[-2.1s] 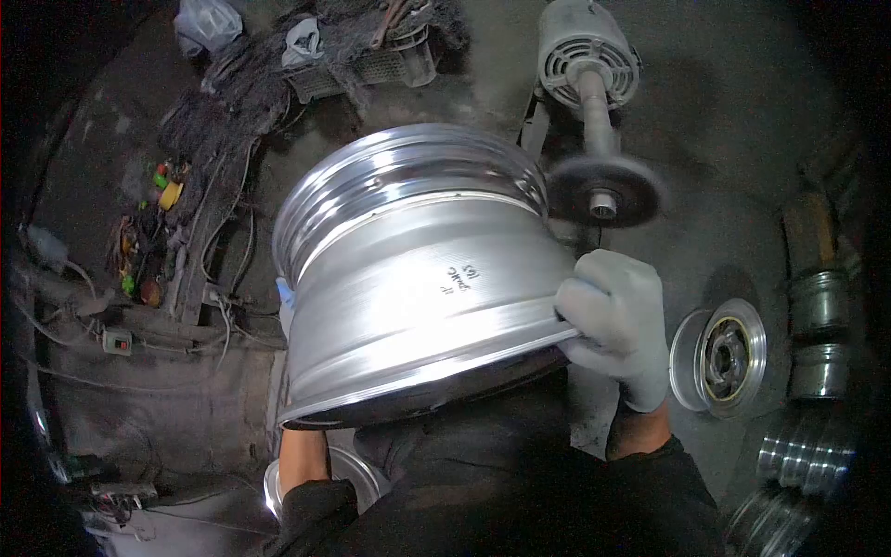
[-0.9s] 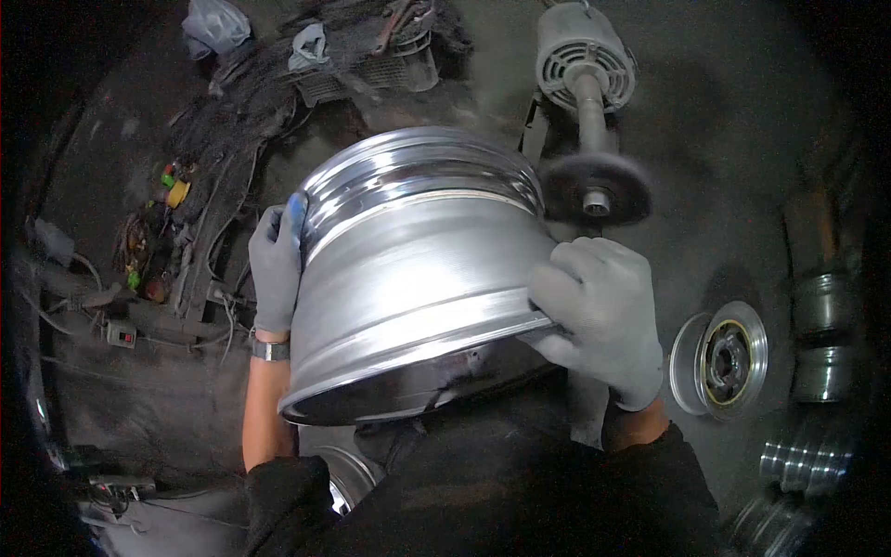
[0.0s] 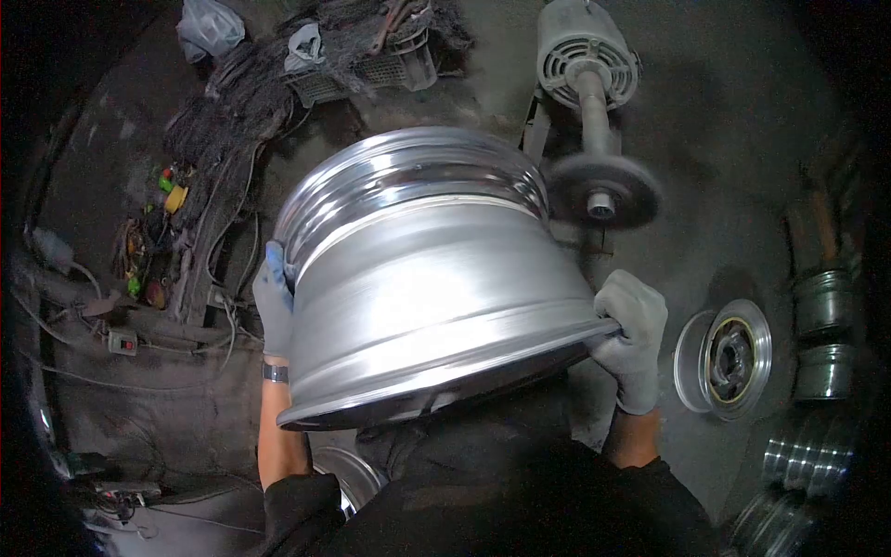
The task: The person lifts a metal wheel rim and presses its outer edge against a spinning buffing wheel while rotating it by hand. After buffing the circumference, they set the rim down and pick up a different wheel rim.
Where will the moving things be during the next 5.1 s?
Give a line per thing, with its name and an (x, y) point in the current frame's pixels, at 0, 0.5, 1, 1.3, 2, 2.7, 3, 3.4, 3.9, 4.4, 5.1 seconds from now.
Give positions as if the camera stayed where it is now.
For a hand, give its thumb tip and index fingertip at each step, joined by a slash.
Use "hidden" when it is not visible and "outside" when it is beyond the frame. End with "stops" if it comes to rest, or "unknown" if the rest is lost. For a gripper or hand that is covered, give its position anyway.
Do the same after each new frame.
polished silver wheel rim: (432, 278) (449, 282) (422, 282) (423, 280) (450, 286) (423, 286) (419, 280) (434, 281) (452, 285) (438, 289) (436, 285)
left hand: (274, 248)/(293, 266) (298, 191)/(300, 234) (272, 256)/(275, 242) (281, 276)/(305, 266) (282, 212)/(296, 244) (276, 227)/(288, 227) (281, 298)/(303, 283) (274, 259)/(298, 260) (294, 198)/(303, 228) (280, 211)/(294, 223) (271, 258)/(301, 264)
right hand: (579, 325)/(605, 313) (592, 317)/(609, 327) (543, 338)/(552, 310) (558, 339)/(574, 307) (594, 311)/(612, 320) (536, 326)/(549, 309) (550, 330)/(561, 305) (583, 326)/(605, 310) (596, 310)/(609, 321) (552, 329)/(561, 311) (581, 329)/(605, 313)

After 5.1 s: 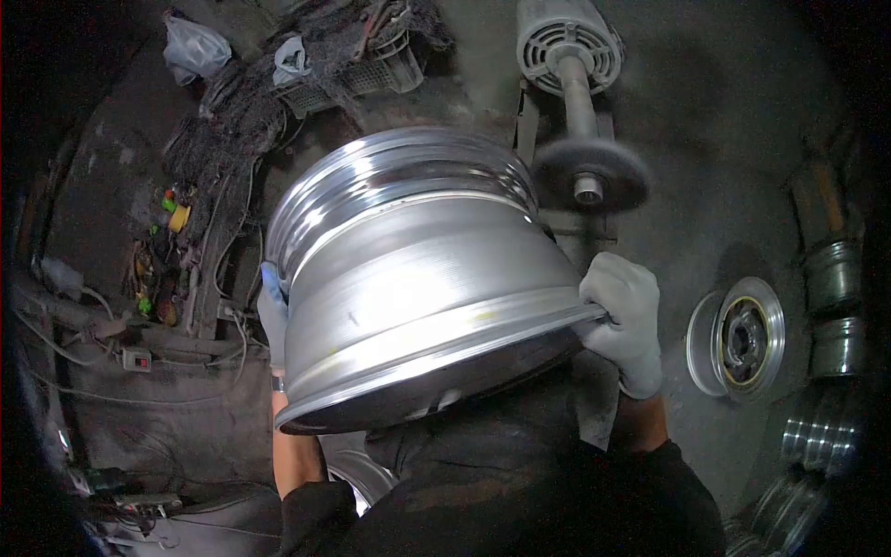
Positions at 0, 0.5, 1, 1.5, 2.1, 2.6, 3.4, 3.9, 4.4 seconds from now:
polished silver wheel rim: (422, 281) (436, 283) (421, 286) (417, 277) (432, 278) (424, 280) (420, 278) (440, 275) (415, 273)
left hand: (269, 268)/(298, 271) (284, 203)/(290, 244) (275, 213)/(288, 216) (277, 284)/(305, 277) (269, 229)/(289, 233) (282, 211)/(290, 239) (267, 285)/(293, 274) (273, 212)/(289, 227) (277, 214)/(287, 228)
right hand: (568, 316)/(591, 298) (589, 303)/(593, 312) (539, 319)/(554, 293) (554, 319)/(563, 285) (586, 300)/(604, 299) (546, 311)/(567, 293) (560, 317)/(577, 291) (584, 306)/(605, 311) (510, 313)/(524, 293)

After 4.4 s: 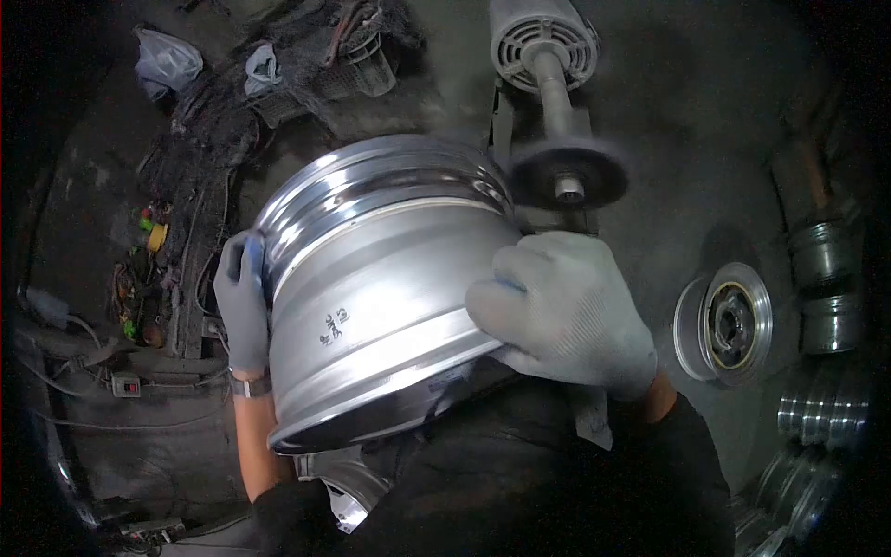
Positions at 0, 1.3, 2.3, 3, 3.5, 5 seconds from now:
polished silver wheel rim: (395, 292) (419, 294) (404, 288) (413, 291) (391, 288) (393, 290)
left hand: (251, 236)/(263, 249) (260, 221)/(271, 254) (253, 296)/(274, 308) (253, 234)/(272, 258) (259, 297)/(274, 284) (250, 287)/(250, 274)
right hand: (496, 330)/(509, 311) (572, 309)/(595, 313) (549, 334)/(566, 302) (565, 312)/(587, 303) (511, 336)/(524, 312) (509, 335)/(517, 316)

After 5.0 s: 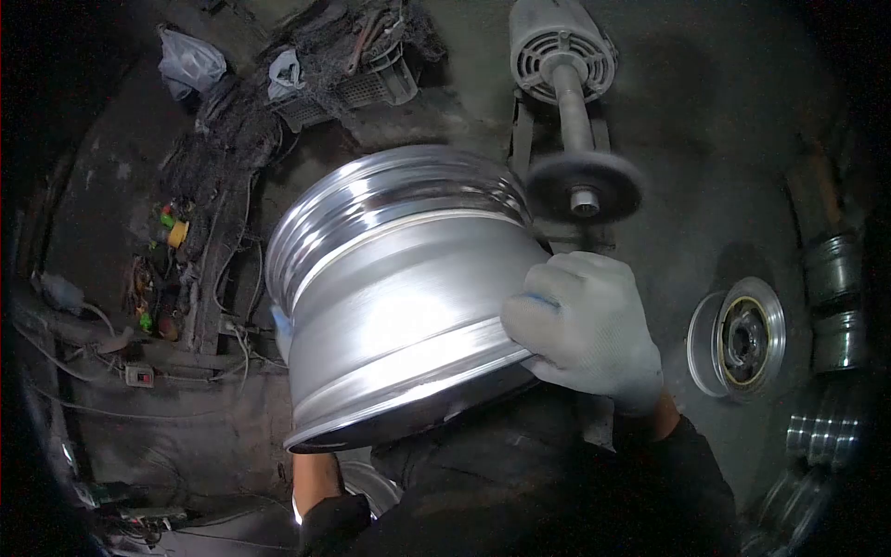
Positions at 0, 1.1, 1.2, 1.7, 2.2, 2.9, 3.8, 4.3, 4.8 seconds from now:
polished silver wheel rim: (412, 297) (437, 295) (431, 298) (410, 295) (426, 297) (436, 300) (400, 439) (439, 530) outside
left hand: (271, 288)/(272, 275) (277, 235)/(295, 255) (278, 241)/(295, 262) (284, 332)/(292, 321) (264, 283)/(282, 284) (313, 191)/(298, 233) (231, 373)/(250, 364) (281, 536)/(296, 523) (316, 439)/(336, 416)
right hand: (521, 343)/(530, 324) (586, 318)/(606, 313) (575, 327)/(590, 305) (538, 345)/(549, 324) (571, 337)/(600, 320) (599, 342)/(579, 330) (608, 461)/(588, 430) (576, 515)/(593, 504) outside

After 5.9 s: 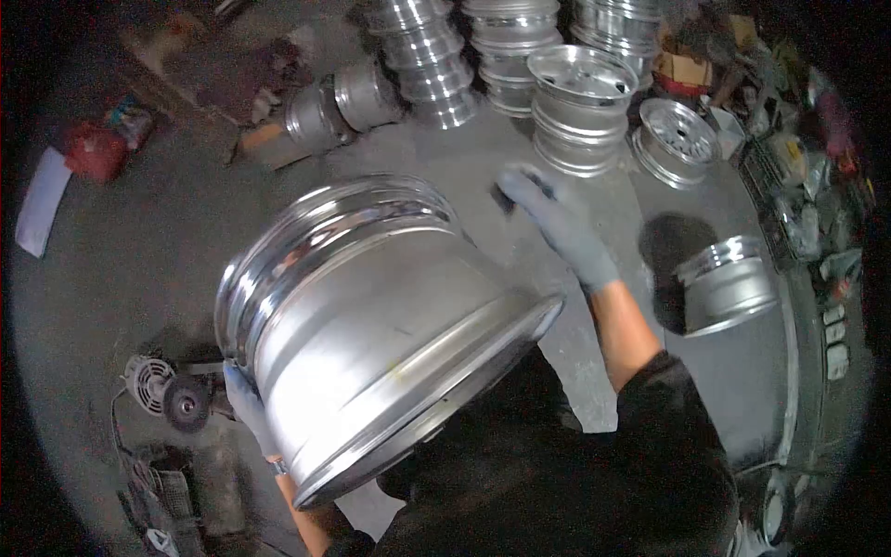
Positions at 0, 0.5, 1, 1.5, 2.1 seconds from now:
polished silver wheel rim: (376, 331) (440, 310) (481, 306) (465, 234) (489, 222)
left hand: (228, 366)/(246, 350) (303, 298)/(320, 295) (327, 271)/(335, 265) (295, 168)/(296, 163) (368, 229)/(382, 220)
right hand: (502, 187)/(492, 191) (539, 198)/(530, 211) (606, 171)/(587, 174) (635, 117)/(607, 106) (601, 207)/(594, 192)

